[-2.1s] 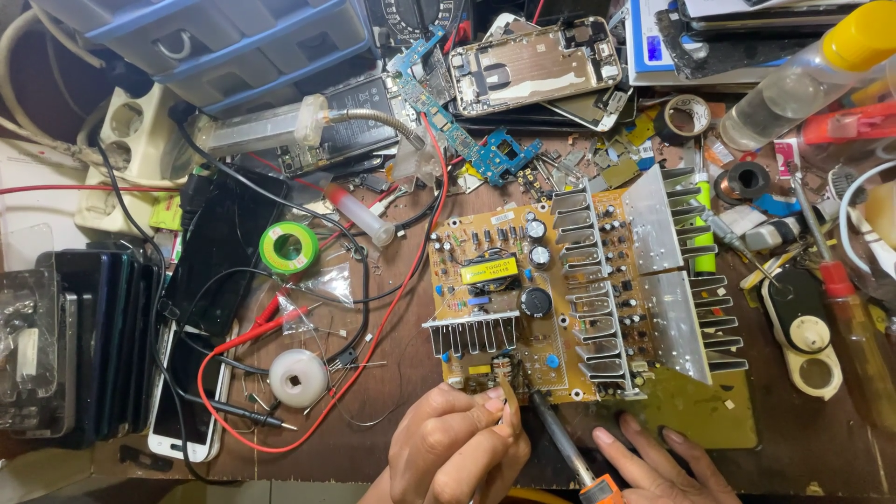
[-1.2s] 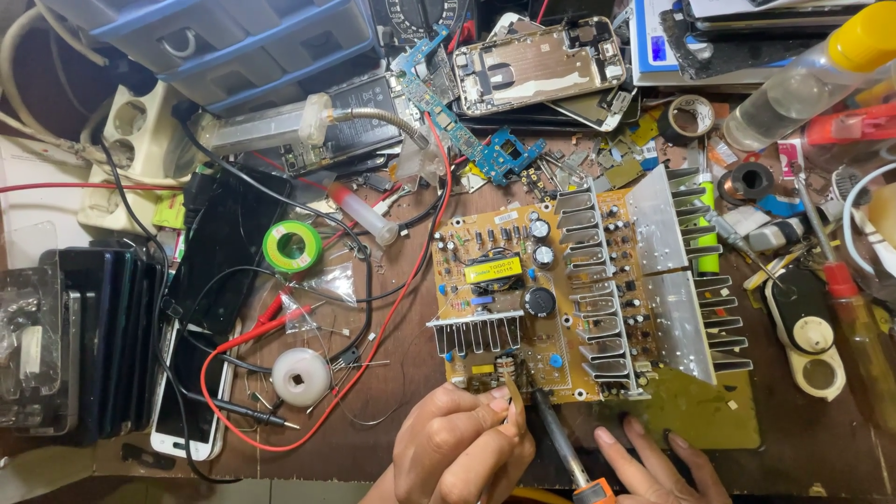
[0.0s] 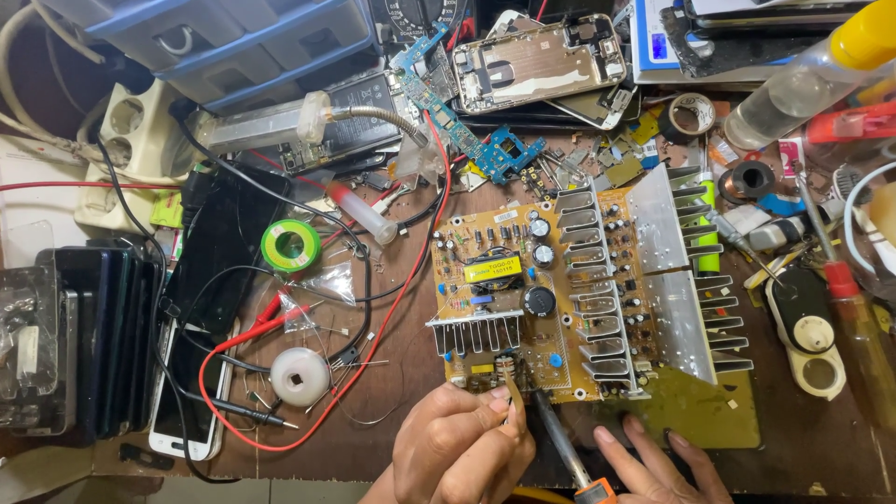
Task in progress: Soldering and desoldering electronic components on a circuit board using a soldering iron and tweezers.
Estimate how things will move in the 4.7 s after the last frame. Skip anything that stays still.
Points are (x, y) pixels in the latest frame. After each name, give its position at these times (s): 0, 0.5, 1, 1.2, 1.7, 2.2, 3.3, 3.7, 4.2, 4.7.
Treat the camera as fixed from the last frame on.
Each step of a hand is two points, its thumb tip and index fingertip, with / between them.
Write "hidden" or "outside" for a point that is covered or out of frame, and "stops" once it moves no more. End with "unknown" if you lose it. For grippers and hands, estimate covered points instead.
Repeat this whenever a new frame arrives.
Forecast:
orange-handled soldering iron: (574, 462) (575, 463) (590, 464) (591, 462) (588, 461) (588, 461) (587, 457) (586, 457) (586, 456) (612, 433)
metal tweezers: (507, 414) (507, 415) (507, 415) (507, 417) (507, 417) (508, 417) (514, 419) (517, 422) (516, 420) (438, 461)
left hand: (520, 407)/(509, 428) (519, 406)/(510, 429) (519, 407)/(509, 425) (523, 416)/(511, 427) (524, 408)/(516, 419) (522, 407)/(510, 426) (529, 404)/(518, 424) (526, 402)/(527, 420) (526, 403)/(525, 424) (496, 406)/(458, 429)
right hand: outside outside (611, 503)/(599, 447) outside/(597, 446) outside outside outside outside outside (654, 453)/(621, 452)

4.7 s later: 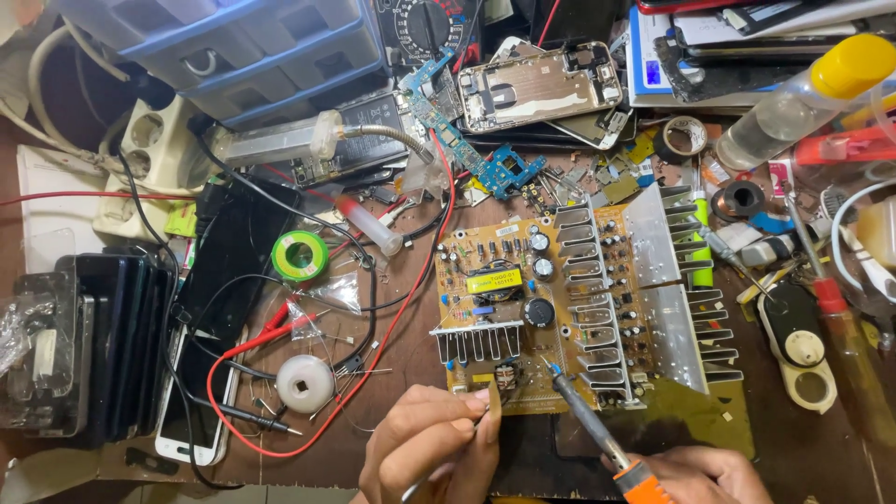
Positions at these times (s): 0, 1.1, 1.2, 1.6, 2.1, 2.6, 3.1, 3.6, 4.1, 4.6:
orange-handled soldering iron: (610, 445) (569, 458) stops
metal tweezers: (441, 462) (462, 438) (458, 437) (468, 443) (462, 440) (480, 419) (479, 419) (477, 413) stops
left hand: (497, 410)/(460, 431) (473, 412)/(486, 417) (472, 410)/(482, 412) (479, 407)/(490, 416) (493, 403)/(481, 409) (498, 399)/(476, 420) (498, 396)/(474, 413) (492, 392)/(472, 409) stops
right hand: (652, 465)/(620, 464) outside/(579, 501) outside/(574, 498) outside/(571, 502) outside/(565, 477) (588, 502)/(585, 493) outside/(574, 477) outside/(578, 499) outside/(572, 471) outside/(574, 476)

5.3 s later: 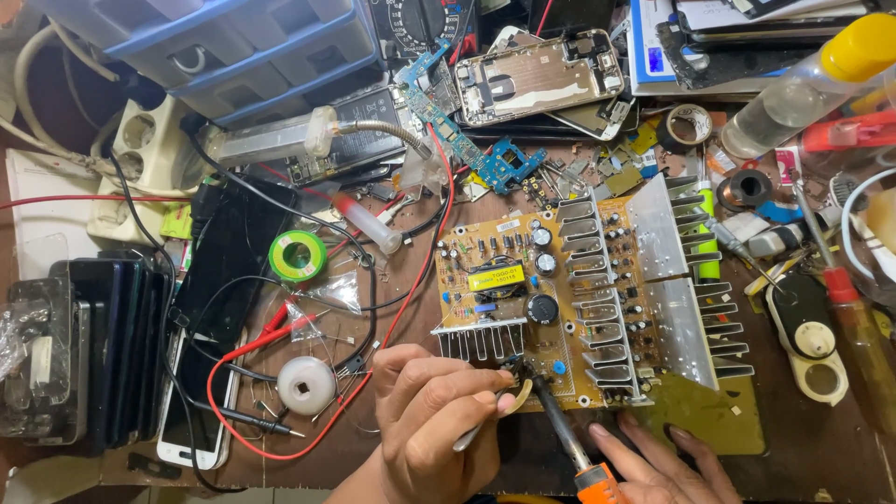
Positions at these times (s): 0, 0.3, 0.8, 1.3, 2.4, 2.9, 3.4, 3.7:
orange-handled soldering iron: (575, 451) (575, 451) (576, 452) (576, 452) (578, 453) (579, 454) (598, 464) (614, 470)
metal tweezers: (486, 414) (484, 410) (487, 399) (487, 393) stops
left hand: (503, 391)/(490, 407) (500, 390)/(483, 402) (497, 383)/(483, 391) (499, 380)/(481, 385) stops
right hand: outside/(586, 483) outside/(585, 494) outside/(582, 478) outside/(589, 479) (597, 502)/(592, 499) (604, 503)/outside outside/(603, 434) outside/(608, 434)

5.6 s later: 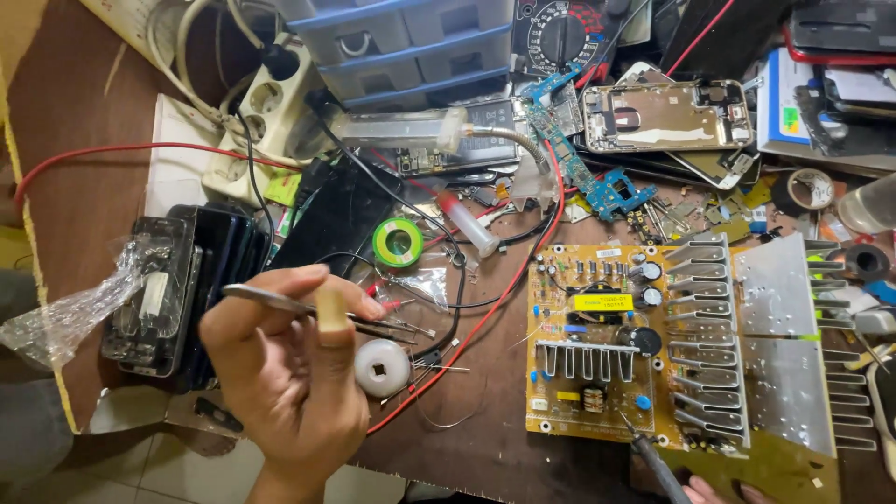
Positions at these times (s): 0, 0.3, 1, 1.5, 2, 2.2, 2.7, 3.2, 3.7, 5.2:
metal tweezers: (319, 312) (457, 284) (470, 301) stops
left hand: (337, 307)/(316, 288) (460, 287)/(474, 250) (521, 358)/(517, 341) (499, 383)/(507, 387) (585, 442)/(574, 436) (576, 432)/(587, 438) (604, 436)/(601, 429) stops

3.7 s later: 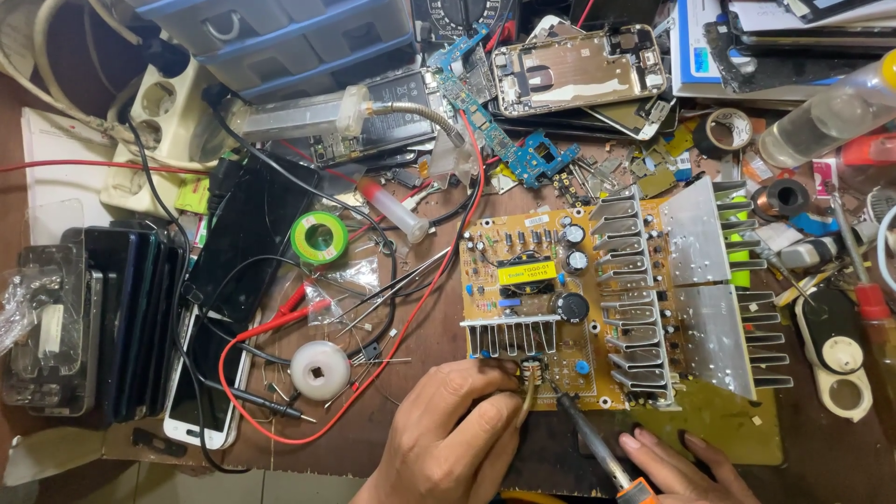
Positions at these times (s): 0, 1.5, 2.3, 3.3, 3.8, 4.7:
orange-handled soldering iron: (612, 465) (631, 465) (629, 445) (612, 437) stops
left hand: (517, 407)/(517, 402) (516, 405)/(518, 401) (489, 393)/(502, 379) (538, 369)/(543, 377) (536, 375)/(544, 380) (538, 361)/(542, 373)
right hand: outside outside/(627, 436) (692, 439)/(641, 431) outside/(618, 443) stops

